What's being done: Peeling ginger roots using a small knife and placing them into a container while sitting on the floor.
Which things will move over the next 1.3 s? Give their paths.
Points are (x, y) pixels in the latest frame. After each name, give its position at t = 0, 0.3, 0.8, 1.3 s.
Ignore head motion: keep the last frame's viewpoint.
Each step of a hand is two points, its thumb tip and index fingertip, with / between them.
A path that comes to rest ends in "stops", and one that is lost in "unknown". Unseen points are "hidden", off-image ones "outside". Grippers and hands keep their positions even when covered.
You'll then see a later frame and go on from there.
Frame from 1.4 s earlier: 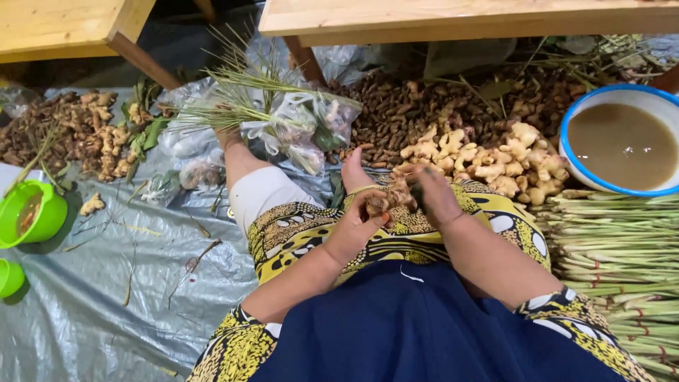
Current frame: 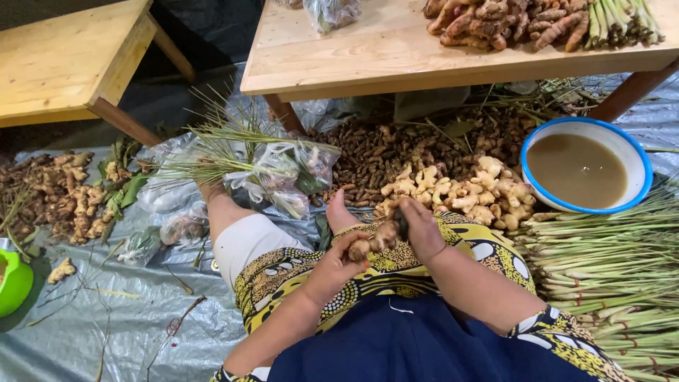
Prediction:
knobby ginger root: (375, 240) (368, 260) (370, 249) (359, 251)
small dark peeling tool: (401, 223) (393, 259) hidden hidden
left hand: (367, 260)/(367, 234) (361, 269)/(380, 249) (372, 262)/(374, 242) (369, 270)/(371, 256)
right hand: (400, 202)/(390, 206) (374, 235)/(366, 234) (386, 224)/(378, 223) (369, 234)/(358, 221)

